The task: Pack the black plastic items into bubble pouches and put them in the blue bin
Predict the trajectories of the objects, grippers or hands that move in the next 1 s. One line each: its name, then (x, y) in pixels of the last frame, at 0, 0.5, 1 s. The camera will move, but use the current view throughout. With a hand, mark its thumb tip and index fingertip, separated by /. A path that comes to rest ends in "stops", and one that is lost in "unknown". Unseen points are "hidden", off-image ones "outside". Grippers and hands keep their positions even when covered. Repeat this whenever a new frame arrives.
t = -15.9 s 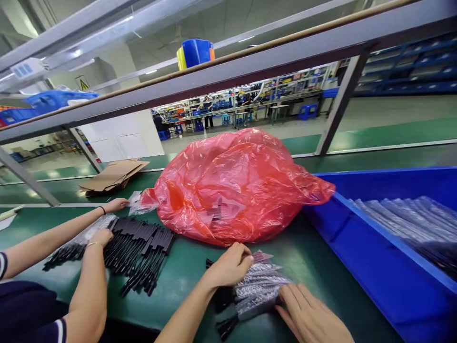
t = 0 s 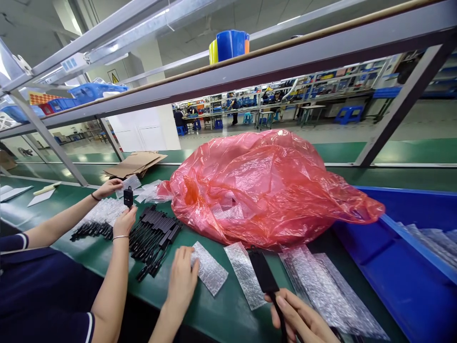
clear bubble pouch: (209, 268) (208, 269) (242, 281)
left hand: (197, 259)/(198, 255) (223, 281)/(222, 286) (257, 316)/(259, 319)

